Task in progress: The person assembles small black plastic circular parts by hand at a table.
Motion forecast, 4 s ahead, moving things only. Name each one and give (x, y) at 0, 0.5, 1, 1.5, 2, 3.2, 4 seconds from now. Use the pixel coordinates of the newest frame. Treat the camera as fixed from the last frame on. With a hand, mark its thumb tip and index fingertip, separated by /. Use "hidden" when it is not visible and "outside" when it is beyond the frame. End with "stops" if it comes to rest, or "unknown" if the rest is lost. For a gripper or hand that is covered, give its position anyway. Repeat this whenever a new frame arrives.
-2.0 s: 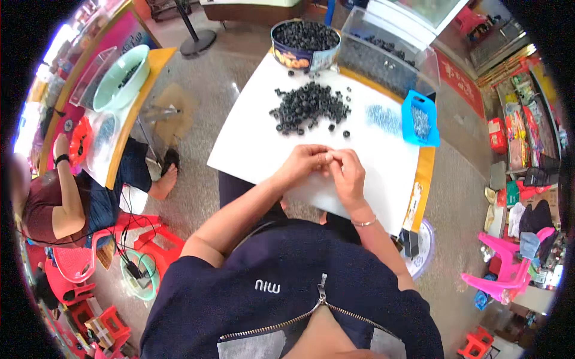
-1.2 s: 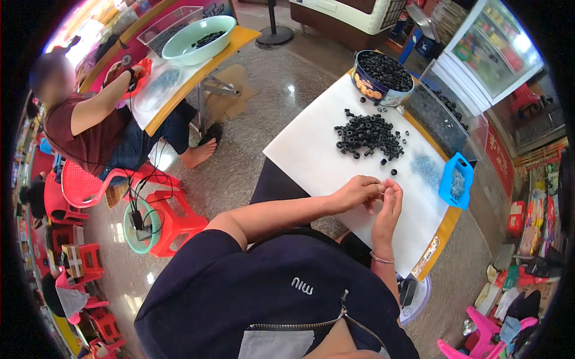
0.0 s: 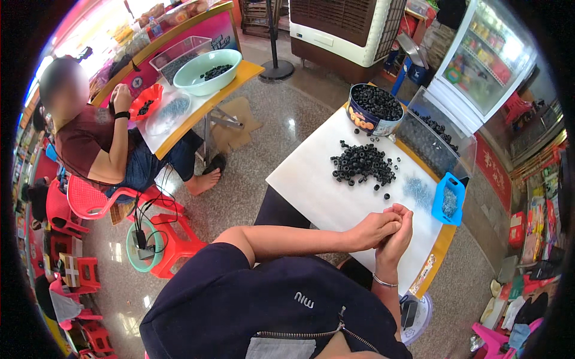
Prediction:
black plastic wheel: (376, 188) (376, 188) (376, 188) (376, 188) (378, 189) (365, 201) (363, 202)
left hand: (400, 224)/(401, 228) (394, 224)/(390, 234) (364, 192)/(370, 203) (359, 193)/(367, 198) (358, 192)/(367, 195) (361, 197)/(368, 198) (362, 199)/(369, 201)
right hand: (412, 213)/(396, 206) (402, 222)/(390, 217) (428, 177)/(426, 171) (393, 179)/(395, 172) (375, 195)/(377, 188) (393, 202)/(390, 197) (370, 202)/(371, 202)

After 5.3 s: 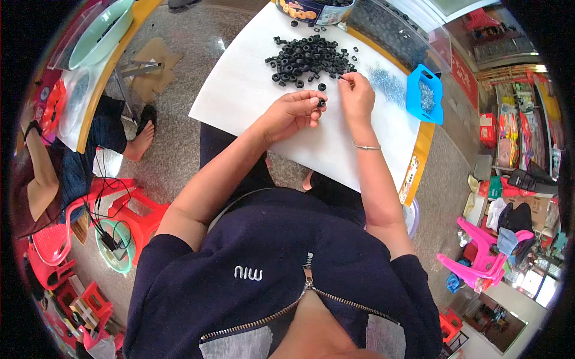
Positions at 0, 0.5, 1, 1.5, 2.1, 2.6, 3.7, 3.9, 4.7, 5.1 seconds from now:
small black plastic insert: (340, 78) (329, 98) (326, 97) (340, 96) (327, 101) (329, 99) hidden hidden hidden hidden
right hand: (339, 80)/(345, 80) (332, 102)/(332, 97) (329, 99)/(329, 92) (347, 95)/(340, 90) (331, 103)/(325, 95) (334, 103)/(332, 96) (331, 107)/(328, 98) (333, 109)/(329, 101) (327, 110)/(325, 102) (329, 106)/(326, 99)

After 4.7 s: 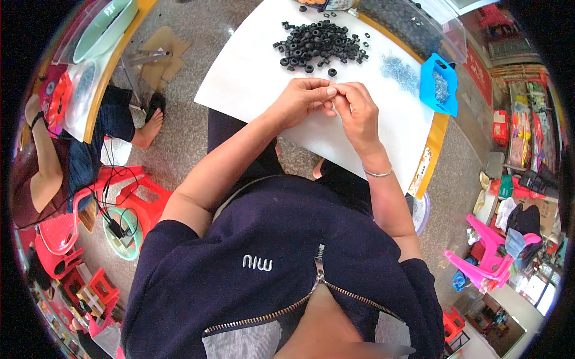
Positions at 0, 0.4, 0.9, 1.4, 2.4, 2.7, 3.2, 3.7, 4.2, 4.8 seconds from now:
black plastic wheel: hidden hidden hidden hidden (360, 99) (358, 98) (353, 94) (352, 97) (357, 101) (414, 120)
left hand: (333, 88)/(340, 90) (331, 86)/(338, 95) (340, 100)/(345, 102) (350, 93)/(360, 102) (358, 89)/(366, 102) (363, 112)/(366, 125) (346, 79)/(362, 94) (338, 83)/(357, 98) (347, 90)/(354, 98) (415, 113)/(412, 118)
right hand: (338, 96)/(335, 88) (339, 92)/(337, 84) (342, 84)/(330, 85) (360, 95)/(347, 90) (377, 92)/(358, 89) (372, 97)/(350, 106) (371, 98)/(363, 87) (357, 106)/(362, 88) (359, 108)/(363, 98) (414, 124)/(416, 119)

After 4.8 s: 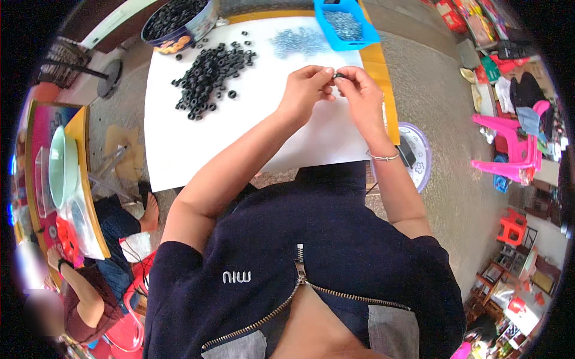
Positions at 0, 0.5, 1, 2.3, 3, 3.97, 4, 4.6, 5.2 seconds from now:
black plastic wheel: (336, 76) (381, 78) hidden hidden hidden hidden hidden hidden hidden
black plastic wheel: (232, 93) (232, 93) (232, 93) (232, 93) (232, 91) (245, 114) (245, 115) (232, 110) (238, 114)
left hand: (331, 70)/(334, 75) (369, 81)/(367, 80) (349, 83)/(350, 74) (312, 104)/(313, 97) (228, 126)/(236, 124) (240, 114)/(251, 108) (241, 114)/(251, 108) (227, 114)/(236, 102) (233, 116)/(243, 105)
right hand: (338, 80)/(337, 73) (383, 79)/(382, 73) (377, 79)/(378, 75) outside (237, 98)/(233, 89) (252, 119)/(246, 107) (253, 119)/(246, 108) (298, 77)/(297, 70) (297, 70)/(296, 65)

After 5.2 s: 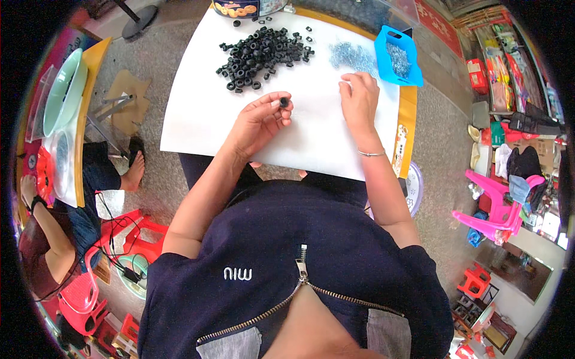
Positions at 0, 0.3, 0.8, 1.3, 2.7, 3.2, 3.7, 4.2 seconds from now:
small black plastic insert: hidden hidden hidden hidden (267, 77) (293, 87) (291, 99) (292, 99)
right hand: (343, 83)/(344, 79) (347, 100)/(349, 89) (344, 102)/(345, 98) (302, 106)/(301, 102) (272, 78)/(267, 73) (297, 86)/(295, 86) (293, 102)/(290, 95) (294, 104)/(292, 95)

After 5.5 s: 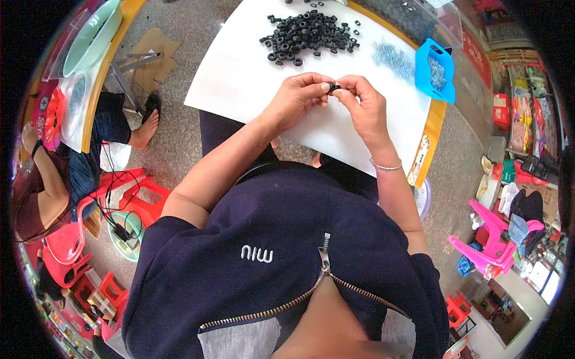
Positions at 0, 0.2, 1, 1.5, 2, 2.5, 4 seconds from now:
black plastic wheel: (331, 88) (331, 87) hidden hidden hidden (339, 92) (345, 97)
left hand: (326, 85)/(332, 83) (324, 85)/(331, 83) (335, 92)/(337, 89) (332, 87)/(337, 94) (338, 84)/(346, 97) (332, 85)/(344, 94) (337, 93)/(345, 91)
right hand: (339, 92)/(339, 84) (340, 91)/(339, 85) (340, 98)/(339, 93) (338, 82)/(330, 79) (347, 80)/(329, 83) (341, 99)/(341, 85) (359, 103)/(356, 94)

